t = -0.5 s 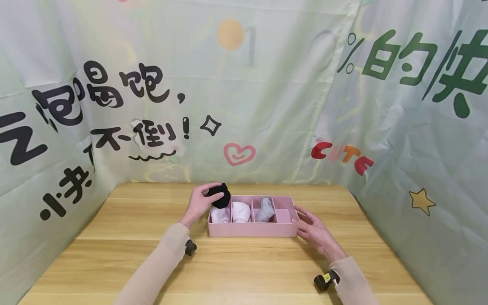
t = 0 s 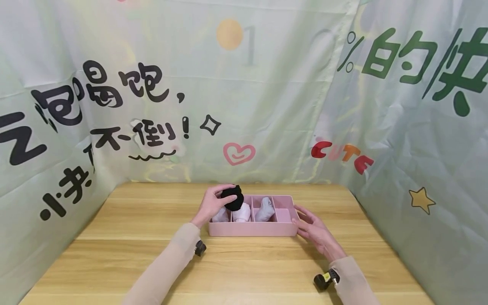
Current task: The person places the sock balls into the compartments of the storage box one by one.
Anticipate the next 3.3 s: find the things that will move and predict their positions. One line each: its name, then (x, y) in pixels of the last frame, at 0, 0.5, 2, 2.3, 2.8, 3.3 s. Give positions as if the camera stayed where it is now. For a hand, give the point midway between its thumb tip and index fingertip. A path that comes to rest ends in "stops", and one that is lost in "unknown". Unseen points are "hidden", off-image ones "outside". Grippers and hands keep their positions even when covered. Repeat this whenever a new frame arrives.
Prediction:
black sock ball: (233, 198) (248, 202) (284, 208) (284, 210) (284, 214) (284, 214)
left hand: (240, 192) (256, 195) (291, 200) (292, 201) (283, 196) (265, 202)

